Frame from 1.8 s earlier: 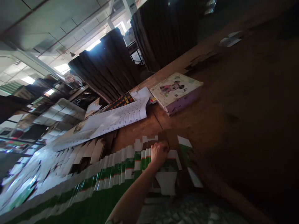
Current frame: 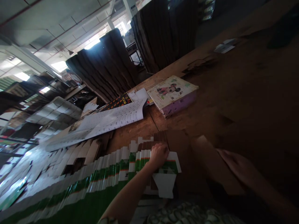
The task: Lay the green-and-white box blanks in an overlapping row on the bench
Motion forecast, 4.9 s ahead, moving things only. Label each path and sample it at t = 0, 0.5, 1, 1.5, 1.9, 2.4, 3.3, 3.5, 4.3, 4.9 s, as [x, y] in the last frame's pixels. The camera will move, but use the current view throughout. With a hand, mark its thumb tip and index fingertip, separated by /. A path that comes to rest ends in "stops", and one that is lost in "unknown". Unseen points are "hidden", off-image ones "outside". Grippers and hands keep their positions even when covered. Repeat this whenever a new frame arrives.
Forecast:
green-and-white box blank: [192, 166] [175, 165] [177, 166] hidden hidden hidden hidden hidden hidden hidden
green-and-white box blank: hidden hidden hidden [183, 166] [181, 166] [176, 165] hidden hidden hidden hidden
green-and-white box blank: hidden hidden hidden hidden hidden hidden [185, 163] [192, 164] [179, 162] hidden
left hand: [167, 150]/[168, 152] [167, 151]/[168, 153] [177, 161]/[174, 145] [171, 148]/[167, 145] [168, 150]/[169, 152] [172, 153]/[171, 149] [174, 148]/[169, 145] [171, 148]/[171, 150] [179, 154]/[176, 145] [177, 144]/[173, 140]
right hand: [217, 153]/[208, 149] [180, 171]/[178, 158] [210, 169]/[203, 156] [192, 167]/[194, 172] [197, 160]/[191, 154] [180, 170]/[179, 156] [203, 168]/[204, 165] [221, 157]/[218, 152] [187, 168]/[185, 155] [193, 166]/[194, 175]

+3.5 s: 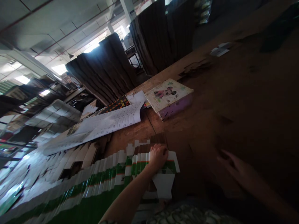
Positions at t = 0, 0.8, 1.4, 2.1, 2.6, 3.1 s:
green-and-white box blank: [188, 167] [175, 165] hidden hidden hidden hidden
left hand: [167, 151]/[167, 152] [175, 156]/[172, 147] [172, 147]/[169, 142] [172, 151]/[172, 152] [181, 153]/[177, 142] [175, 148]/[175, 149]
right hand: [215, 159]/[212, 154] [183, 170]/[181, 157] [188, 169]/[189, 177] [186, 173]/[183, 159] [226, 168]/[217, 154] [230, 158]/[228, 154]

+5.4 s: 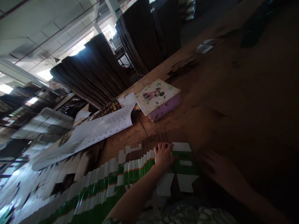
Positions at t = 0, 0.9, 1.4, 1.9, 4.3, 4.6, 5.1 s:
green-and-white box blank: hidden [192, 137] [181, 154] [174, 166] hidden hidden hidden
green-and-white box blank: hidden hidden hidden hidden [214, 164] [171, 168] [176, 167]
left hand: [177, 156]/[173, 145] [165, 133]/[159, 127] [172, 159]/[170, 151] [165, 153]/[166, 151] [167, 146]/[175, 149] [158, 154]/[157, 152] [163, 151]/[164, 151]

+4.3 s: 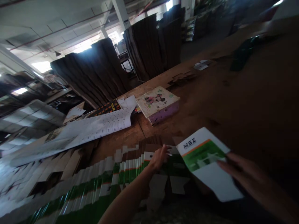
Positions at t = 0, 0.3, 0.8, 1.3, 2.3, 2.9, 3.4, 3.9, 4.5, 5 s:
green-and-white box blank: [208, 162] [167, 167] [171, 168] [166, 167] hidden hidden hidden hidden hidden hidden
green-and-white box blank: hidden hidden hidden hidden [184, 167] [172, 165] [172, 169] hidden hidden hidden
green-and-white box blank: hidden hidden hidden hidden hidden hidden [188, 158] [183, 167] [174, 165] [171, 169]
left hand: [166, 146]/[172, 150] [156, 153]/[155, 152] [161, 152]/[161, 152] [167, 157]/[162, 152] [166, 153]/[166, 152] [169, 155]/[168, 148] [169, 147]/[168, 140] [166, 151]/[167, 152] [171, 155]/[169, 146] [169, 145]/[167, 139]
right hand: [208, 162]/[209, 165] [190, 169]/[193, 177] [183, 162]/[179, 154] [172, 165]/[171, 153] unknown

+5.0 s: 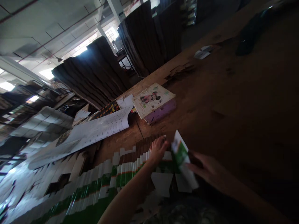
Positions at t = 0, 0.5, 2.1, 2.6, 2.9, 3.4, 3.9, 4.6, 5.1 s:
green-and-white box blank: [184, 159] [183, 166] hidden hidden hidden hidden hidden hidden hidden
green-and-white box blank: hidden hidden [169, 155] [174, 167] [168, 166] [173, 165] hidden hidden hidden
green-and-white box blank: hidden hidden hidden hidden hidden hidden [183, 159] [174, 164] [175, 164]
left hand: [168, 145]/[166, 139] [166, 150]/[167, 152] [161, 133]/[165, 137] [160, 150]/[162, 152] [162, 152]/[162, 152] [172, 155]/[170, 142] [170, 149]/[174, 143] [166, 152]/[167, 152] [175, 159]/[172, 145]

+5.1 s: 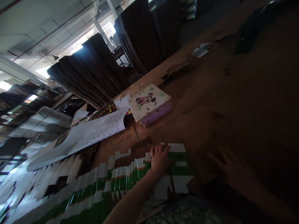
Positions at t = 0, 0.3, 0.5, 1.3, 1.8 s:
green-and-white box blank: [173, 167] [159, 178] hidden hidden hidden
left hand: [173, 161]/[170, 147] [166, 146]/[163, 139] [164, 150]/[162, 146] [167, 154]/[166, 148] [169, 151]/[166, 140]
right hand: [218, 170]/[206, 155] [180, 165]/[178, 165] [191, 167]/[192, 167] [178, 173]/[175, 159] [201, 166]/[193, 151]

